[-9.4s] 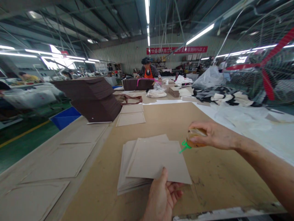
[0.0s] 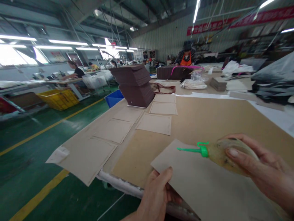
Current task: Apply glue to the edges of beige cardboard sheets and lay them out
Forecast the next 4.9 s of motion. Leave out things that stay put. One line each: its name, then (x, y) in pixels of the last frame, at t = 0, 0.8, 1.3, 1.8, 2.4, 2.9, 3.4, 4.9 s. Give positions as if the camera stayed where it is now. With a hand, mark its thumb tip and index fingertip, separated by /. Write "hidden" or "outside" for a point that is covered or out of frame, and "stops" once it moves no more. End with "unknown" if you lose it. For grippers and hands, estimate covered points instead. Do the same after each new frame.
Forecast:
glue bottle with green nozzle: (230, 156) (199, 154) (191, 152) (185, 163) (184, 160) (188, 142) (188, 133) (209, 135)
beige cardboard sheet: (207, 184) (206, 184) (204, 181) (202, 184) (202, 182) (201, 172) (200, 173) (194, 171)
left hand: (172, 168)/(176, 169) (185, 178)/(187, 185) (183, 175)/(181, 188) (184, 178)/(179, 196) (183, 177)/(180, 193) (183, 176)/(180, 200) (184, 175)/(180, 200) (183, 174)/(177, 200)
right hand: (229, 152)/(223, 144) (194, 150)/(194, 149) (187, 150)/(190, 152) (177, 156)/(181, 163) (180, 158)/(184, 164) (184, 139)/(190, 144) (185, 130)/(189, 133) (201, 132)/(207, 133)

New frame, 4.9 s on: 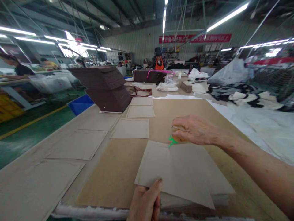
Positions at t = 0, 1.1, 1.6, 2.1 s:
glue bottle with green nozzle: (180, 134) (200, 137) (210, 138) (214, 141)
right hand: (174, 132)/(179, 133) (193, 134)/(199, 135) (202, 134)/(209, 136) (209, 137)/(213, 139)

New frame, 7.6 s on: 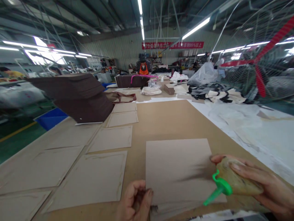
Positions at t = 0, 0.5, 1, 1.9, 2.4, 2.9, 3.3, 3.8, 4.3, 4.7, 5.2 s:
glue bottle with green nozzle: (237, 178) (220, 180) (195, 177) (160, 180) (159, 181) (162, 144) (167, 140) (206, 143) (219, 147) (236, 171) (243, 184)
beige cardboard sheet: (181, 171) (170, 177) (170, 175) (169, 192) (172, 191) (173, 183) (173, 181) (173, 178) stops
right hand: (231, 162)/(216, 160) (215, 168)/(202, 166) (191, 171)/(187, 163) (157, 182)/(156, 181) (154, 184)/(155, 187) (158, 142)/(161, 142) (163, 139)/(165, 138) (200, 140)/(205, 142) (213, 144)/(215, 144) (226, 168)/(229, 168) (231, 180)/(232, 180)

